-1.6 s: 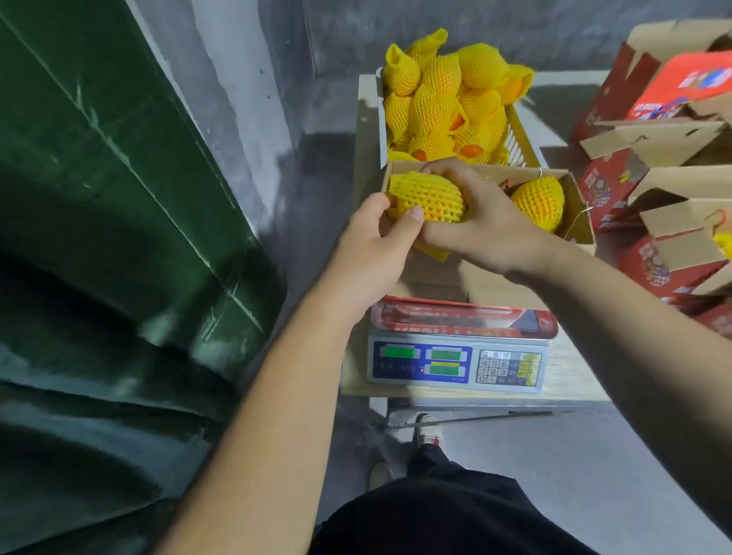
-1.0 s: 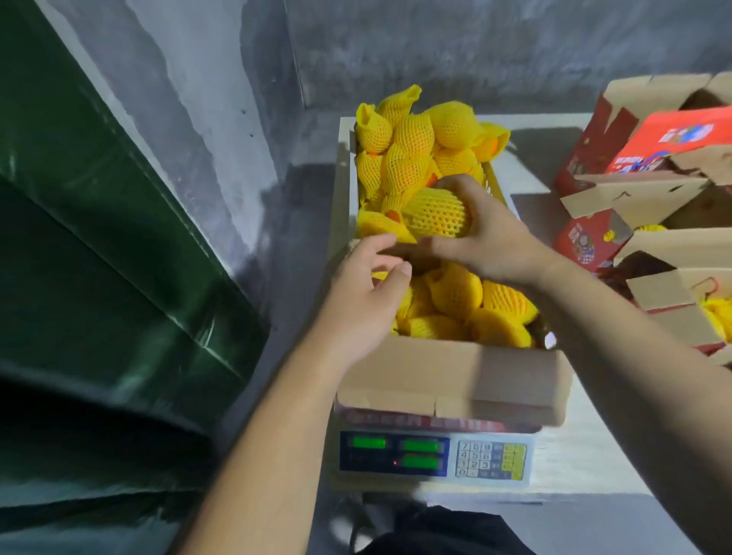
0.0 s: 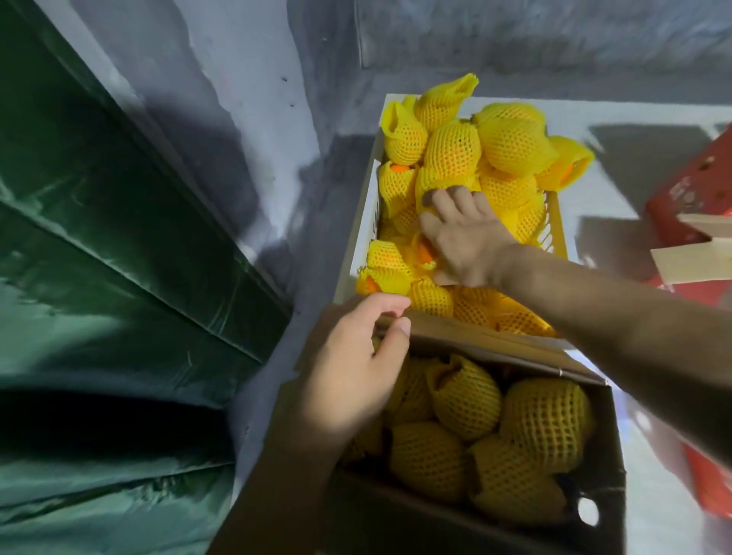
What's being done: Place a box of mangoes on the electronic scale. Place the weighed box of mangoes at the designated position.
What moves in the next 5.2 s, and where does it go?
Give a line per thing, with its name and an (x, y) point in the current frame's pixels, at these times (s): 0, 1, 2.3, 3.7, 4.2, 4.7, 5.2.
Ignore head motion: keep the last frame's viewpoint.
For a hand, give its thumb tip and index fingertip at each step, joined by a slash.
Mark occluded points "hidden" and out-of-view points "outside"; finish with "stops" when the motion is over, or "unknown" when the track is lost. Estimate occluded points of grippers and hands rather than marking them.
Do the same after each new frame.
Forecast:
open cardboard fruit box: (463, 452) (463, 452) (442, 453) outside hidden hidden hidden
mango in yellow foam net: (444, 192) (389, 447) (389, 447) outside hidden hidden hidden
left hand: (402, 318)/(412, 295) (321, 473)/(341, 434) (294, 484)/(301, 430) outside unknown
right hand: (436, 279)/(430, 225) (373, 467)/(378, 406) outside/(494, 491) outside unknown

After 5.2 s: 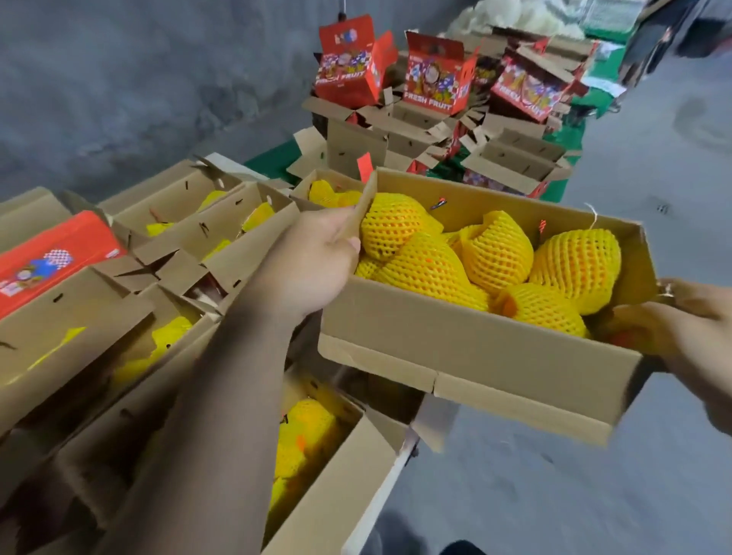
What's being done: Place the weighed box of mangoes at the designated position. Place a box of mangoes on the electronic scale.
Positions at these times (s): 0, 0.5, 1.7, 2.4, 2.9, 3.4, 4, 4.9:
open cardboard fruit box: (397, 320) (437, 161) (422, 176) (422, 176) (422, 176) (422, 176) (422, 176) hidden
open cardboard fruit box: (377, 395) (377, 395) (377, 395) (422, 348) (462, 373) (507, 401) outside hidden
mango in yellow foam net: (341, 296) (405, 136) (390, 151) (390, 151) (390, 151) (390, 151) hidden hidden

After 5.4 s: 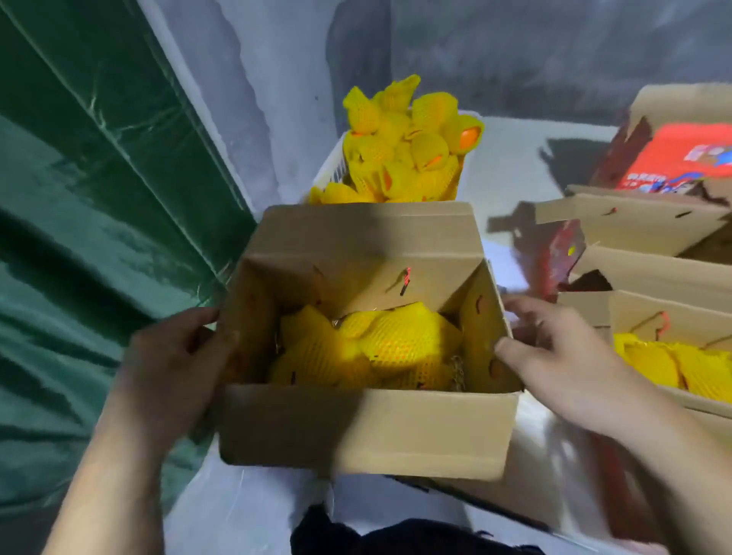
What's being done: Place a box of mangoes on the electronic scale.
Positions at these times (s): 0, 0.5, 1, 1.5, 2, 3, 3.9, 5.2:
open cardboard fruit box: (368, 349) (328, 283) (328, 274) (331, 281) stops
mango in yellow foam net: hidden hidden hidden hidden hidden (375, 168) (366, 144) (363, 167)
mango in yellow foam net: hidden hidden hidden hidden hidden (415, 141) (415, 141) (413, 158)
left hand: (243, 329)/(244, 317) (244, 243)/(260, 241) (240, 233)/(251, 217) (212, 299)/(226, 291) (175, 306)/(187, 296) (332, 200)/(332, 223) (351, 164)/(358, 170) (385, 179)/(353, 135)
right hand: (488, 341)/(473, 300) (408, 291)/(389, 283) (367, 291)/(406, 273) (260, 325)/(252, 309) (244, 328)/(227, 311) (372, 190)/(383, 186) (345, 156)/(362, 148) (408, 191)/(412, 151)

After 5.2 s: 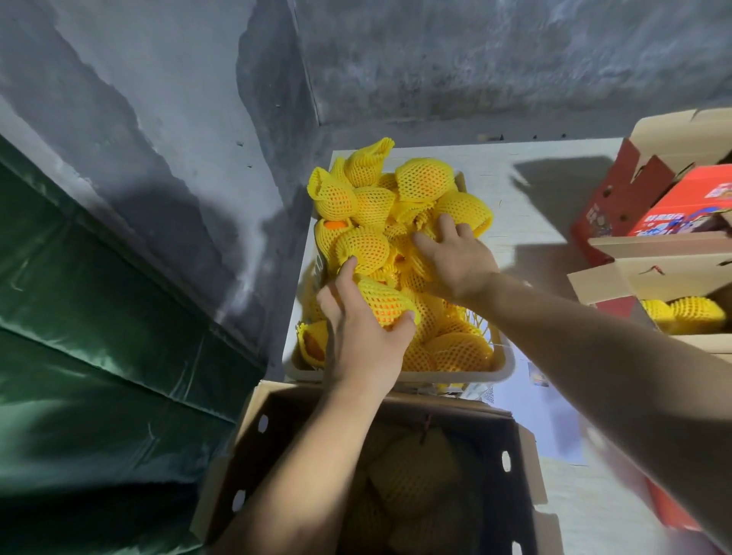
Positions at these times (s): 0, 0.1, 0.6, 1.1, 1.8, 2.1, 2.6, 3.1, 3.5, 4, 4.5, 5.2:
mango in yellow foam net: (383, 303) (386, 304) (353, 336) (364, 534) stops
mango in yellow foam net: (426, 252) (427, 255) (439, 306) (412, 545) outside outside outside (369, 441) stops
left hand: (414, 310)/(357, 258) (415, 309)/(358, 256) (372, 372)/(308, 301) (240, 546)/(200, 422) outside outside outside (280, 498)/(298, 467) (285, 531)/(304, 490) outside outside (354, 380)/(376, 369)
right hand: (424, 290)/(418, 239) (415, 291)/(417, 240) (408, 358)/(426, 271) outside/(426, 534) outside outside outside (360, 468)/(376, 418) outside/(284, 512) outside outside (461, 308)/(449, 277)

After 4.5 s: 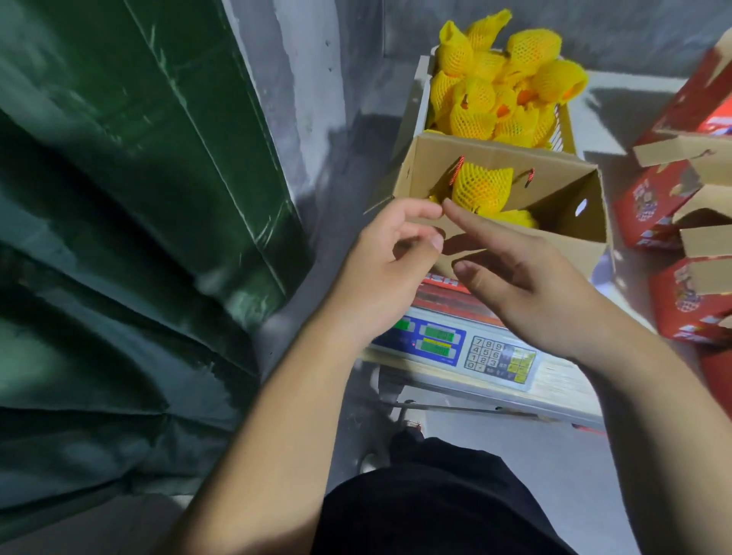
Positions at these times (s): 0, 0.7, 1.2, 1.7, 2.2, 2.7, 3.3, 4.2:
mango in yellow foam net: hidden hidden (475, 128) (495, 125) (496, 122) (480, 102) hidden hidden
mango in yellow foam net: (559, 81) (559, 81) (543, 90) (544, 38) (515, 79) (554, 73) (591, 198) (545, 184)
left hand: (435, 238)/(445, 212) (509, 108)/(524, 104) (494, 111)/(504, 104) (532, 98)/(497, 88) (532, 104)/(500, 84) (529, 76)/(490, 38) (513, 189)/(522, 162) (448, 210)/(461, 167)
right hand: (460, 266)/(446, 200) (573, 101)/(568, 80) (536, 113)/(555, 78) (552, 32)/(556, 3) (522, 103)/(533, 53) (541, 70)/(572, 21) (568, 172)/(578, 172) (473, 206)/(494, 182)

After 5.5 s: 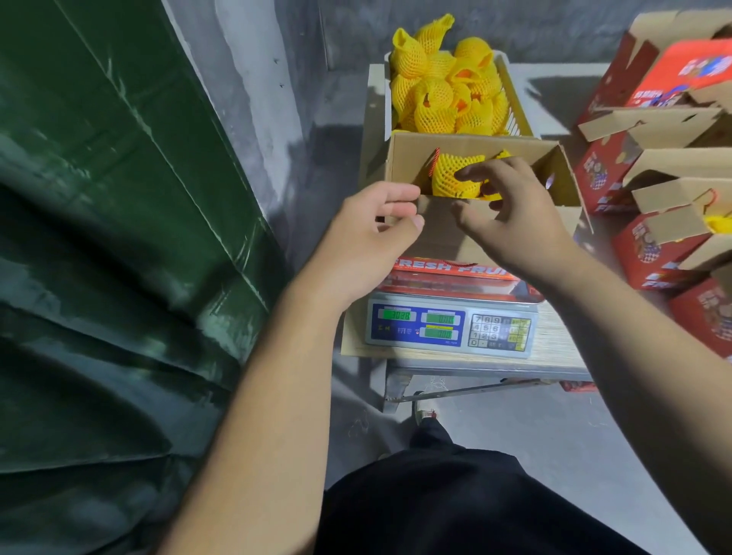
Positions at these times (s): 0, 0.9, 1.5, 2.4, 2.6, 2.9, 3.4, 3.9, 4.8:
mango in yellow foam net: (498, 177) (486, 200) (486, 200) (486, 200) (486, 200) (486, 200) (486, 200) hidden hidden
mango in yellow foam net: (408, 56) (408, 56) (408, 56) (419, 50) (422, 65) (428, 92) (442, 165) hidden hidden
mango in yellow foam net: hidden hidden hidden (434, 101) (430, 108) (453, 97) (516, 102) (473, 139) (440, 212)
left hand: (419, 212)/(421, 185) (439, 127)/(446, 110) (460, 74)/(457, 70) (426, 60)/(415, 40) (431, 75)/(418, 52) (461, 53)/(447, 26) (462, 152)/(447, 108) (459, 161)/(458, 119) (395, 191)/(390, 191)
right hand: (457, 204)/(460, 177) (450, 124)/(445, 115) (429, 105)/(424, 61) (426, 102)/(423, 100) (425, 116)/(419, 102) (449, 110)/(440, 81) (513, 104)/(518, 81) (468, 111)/(470, 100) (441, 162)/(391, 198)

